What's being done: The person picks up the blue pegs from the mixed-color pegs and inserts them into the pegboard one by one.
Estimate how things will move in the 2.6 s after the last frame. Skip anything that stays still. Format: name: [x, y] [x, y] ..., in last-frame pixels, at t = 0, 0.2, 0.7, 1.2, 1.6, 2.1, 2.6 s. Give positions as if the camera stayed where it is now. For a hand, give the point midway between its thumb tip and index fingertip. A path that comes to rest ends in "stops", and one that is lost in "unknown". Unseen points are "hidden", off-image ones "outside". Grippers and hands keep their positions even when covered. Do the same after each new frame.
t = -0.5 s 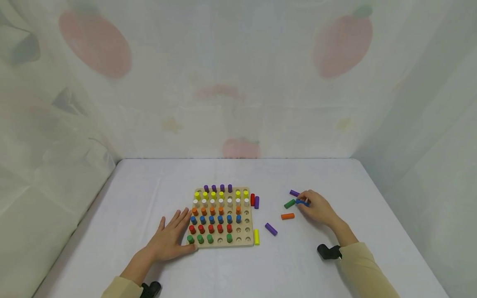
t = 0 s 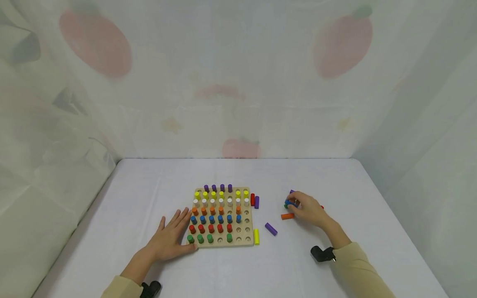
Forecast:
blue wooden peg: [290, 202] [285, 203] [272, 204] [262, 208] [253, 212] [248, 215] hidden
right hand: [284, 205] [279, 206] [266, 206] [255, 209] [246, 213] [241, 217] unknown

